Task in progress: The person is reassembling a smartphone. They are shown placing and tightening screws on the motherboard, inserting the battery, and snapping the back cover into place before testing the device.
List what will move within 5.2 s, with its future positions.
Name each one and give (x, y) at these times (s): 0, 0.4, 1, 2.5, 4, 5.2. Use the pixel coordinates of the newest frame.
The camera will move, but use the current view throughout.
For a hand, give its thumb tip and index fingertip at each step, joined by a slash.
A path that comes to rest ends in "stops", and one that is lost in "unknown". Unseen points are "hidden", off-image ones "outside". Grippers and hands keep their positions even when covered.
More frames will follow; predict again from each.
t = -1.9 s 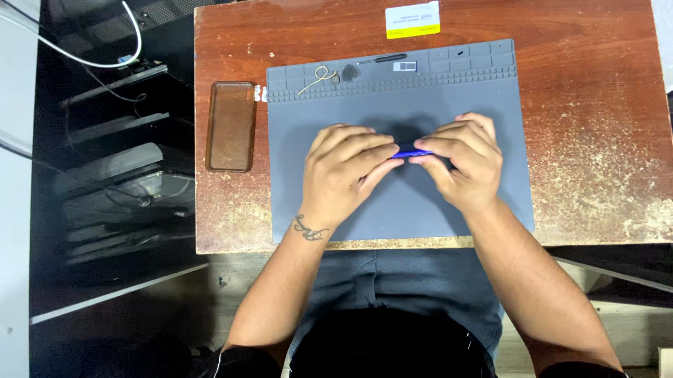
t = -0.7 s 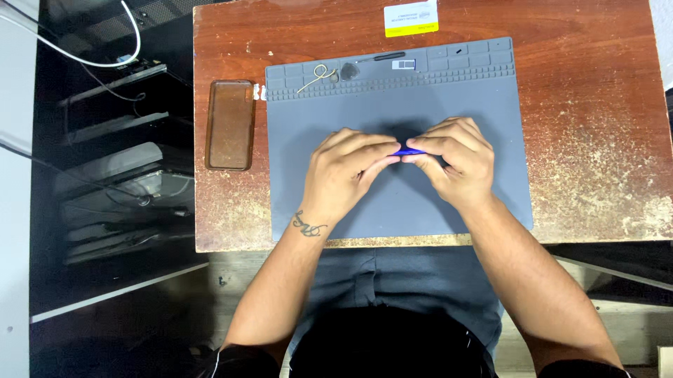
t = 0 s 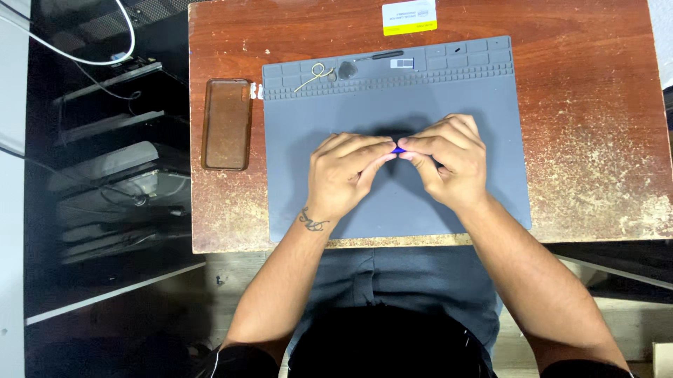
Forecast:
blue smartphone with cracked screen: (399, 150) (399, 147) (396, 144) (383, 133) (407, 137) (411, 137)
left hand: (390, 150)/(399, 149) (382, 150)/(389, 146) (374, 149)/(379, 144) (360, 137)/(369, 137) (398, 185)/(377, 126) (391, 158)/(382, 144)
right hand: (400, 147)/(399, 143) (412, 145)/(416, 129) (420, 145)/(419, 130) (420, 132)/(423, 142) (444, 151)/(450, 89) (435, 128)/(440, 130)

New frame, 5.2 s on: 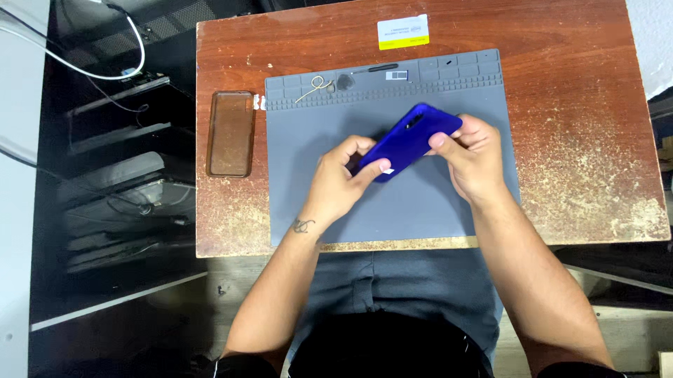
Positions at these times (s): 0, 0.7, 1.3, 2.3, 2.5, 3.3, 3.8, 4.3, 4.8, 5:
blue smartphone with cracked screen: (407, 143) (399, 166) (398, 167) (390, 156) (386, 154) (359, 135) (382, 147) (388, 146) (376, 95) (369, 100)
left hand: (388, 163)/(379, 150) (394, 175)/(393, 169) (393, 173)/(391, 167) (370, 158)/(369, 153) (363, 161)/(361, 155) (349, 133)/(341, 127) (358, 160)/(353, 140) (364, 156)/(364, 141) (362, 116)/(360, 113) (349, 113)/(346, 98)
right hand: (429, 135)/(434, 137) (397, 177)/(406, 163) (399, 172)/(404, 164) (398, 156)/(411, 132) (402, 160)/(414, 153) (428, 175)/(440, 90) (418, 146)/(424, 136) (428, 140)/(431, 133) (412, 136)/(420, 123) (401, 140)/(417, 105)

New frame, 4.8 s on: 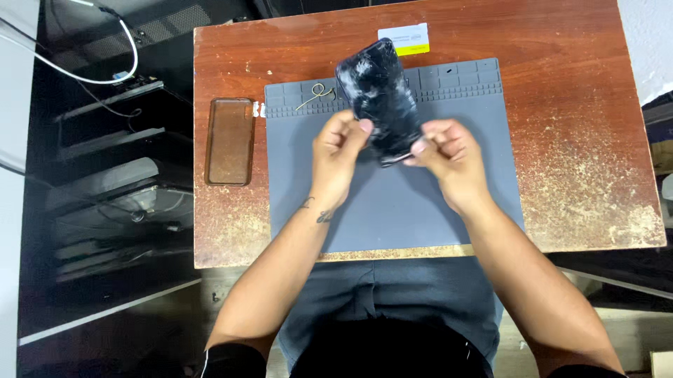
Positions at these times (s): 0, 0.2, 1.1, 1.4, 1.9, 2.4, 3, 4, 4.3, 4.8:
blue smartphone with cracked screen: (380, 103) (373, 109) (373, 179) (361, 154) (350, 147) (350, 147) (355, 153) (357, 148) (355, 144) (360, 148)
SIM card tray: (398, 83) (398, 83) (398, 83) (398, 83) (397, 85) (385, 120) (391, 129) (392, 125) (387, 124) (391, 131)
left hand: (365, 124)/(363, 121) (353, 122)/(351, 107) (375, 163)/(390, 141) (362, 136)/(370, 128) (343, 129)/(351, 121) (347, 126)/(353, 124) (352, 131)/(358, 130) (356, 130)/(358, 116) (352, 128)/(351, 111) (356, 135)/(359, 115)
right hand: (416, 144)/(423, 131) (404, 148)/(421, 113) (393, 170)/(390, 170) (410, 111)/(409, 88) (400, 87)/(406, 86) (382, 124)/(387, 118) (390, 127)/(393, 127) (391, 125)/(395, 121) (402, 126)/(386, 119) (400, 131)/(386, 92)

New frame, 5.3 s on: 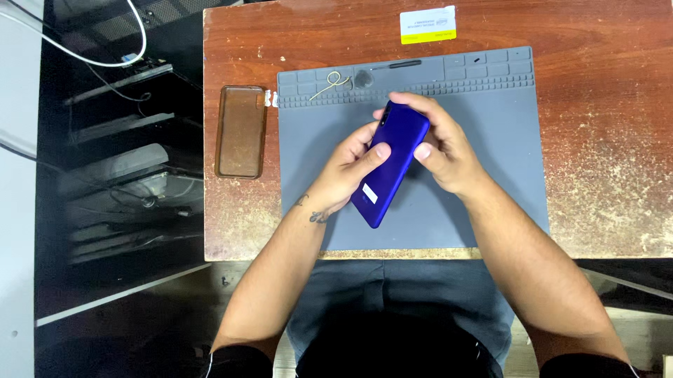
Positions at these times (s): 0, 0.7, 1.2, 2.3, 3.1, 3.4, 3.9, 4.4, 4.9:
blue smartphone with cracked screen: (391, 163) (390, 162) (385, 178) (400, 130) (426, 159) (435, 149) (464, 136) (485, 151) (441, 146)
translucent brown phone case: (241, 132) (241, 132) (241, 132) (241, 132) (241, 132) (241, 132) (242, 130) (336, 136) (408, 128)
left hand: (386, 146)/(397, 123) (386, 142)/(398, 126) (387, 153)/(402, 138) (388, 148)/(402, 142) (393, 178)/(395, 177) (343, 161)/(363, 139) (258, 143)/(216, 132) (334, 151)/(332, 121) (421, 180)/(396, 106)
right hand: (413, 151)/(392, 96) (410, 148)/(393, 95) (404, 156)/(393, 124) (434, 128)/(414, 108) (474, 152)/(448, 176) (451, 150)/(444, 143) (484, 136)/(480, 120) (487, 156)/(465, 129) (420, 187)/(459, 116)

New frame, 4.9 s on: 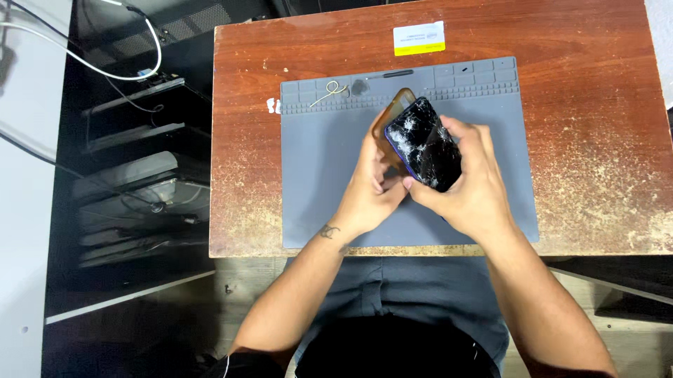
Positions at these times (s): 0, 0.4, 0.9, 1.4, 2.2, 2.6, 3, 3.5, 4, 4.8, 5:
blue smartphone with cracked screen: (427, 147) (418, 155) (410, 149) (405, 147) (392, 126) (400, 126) (397, 132) (389, 138) (412, 146) (387, 152) (394, 160)
translucent brown phone case: (397, 131) (411, 151) (409, 149) (405, 147) (392, 126) (400, 126) (397, 133) (389, 138) (412, 146) (387, 152) (394, 160)
left hand: (410, 179)/(385, 111) (378, 137)/(385, 113) (381, 131)/(390, 113) (350, 121)/(360, 106) (337, 115)/(343, 100) (347, 118)/(350, 99) (346, 116)/(349, 100) (377, 134)/(385, 128) (403, 148)/(401, 138) (384, 153)/(387, 146) (387, 155)/(385, 141)
right hand: (409, 185)/(443, 119) (411, 194)/(429, 123) (401, 185)/(426, 121) (471, 152)/(440, 151) (435, 163)/(414, 167) (444, 155)/(422, 154) (432, 163)/(428, 148) (400, 208)/(426, 150) (423, 174)/(424, 159) (387, 198)/(399, 174) (400, 190)/(410, 169)

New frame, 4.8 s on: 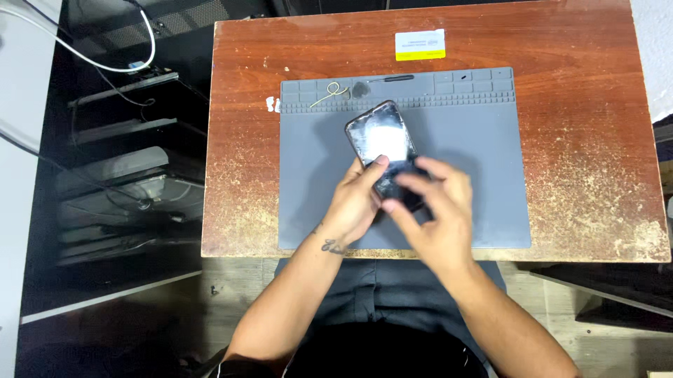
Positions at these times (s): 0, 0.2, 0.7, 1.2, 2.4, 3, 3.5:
blue smartphone with cracked screen: (387, 155) (394, 163) (394, 170) (393, 167) (396, 157) (401, 158) (401, 159)
translucent brown phone case: (387, 155) (394, 163) (394, 170) (393, 167) (396, 157) (401, 158) (401, 159)
left hand: (384, 157)/(386, 149) (387, 158)/(385, 145) (379, 158)/(387, 149) (377, 149)/(383, 144) (367, 160)/(373, 141) (294, 135)/(326, 170) (307, 142)/(329, 136)
right hand: (387, 201)/(400, 177) (399, 193)/(408, 173) (385, 203)/(402, 174) (395, 203)/(426, 171) (377, 191)/(421, 147) (378, 179)/(427, 152) (377, 180)/(428, 136)

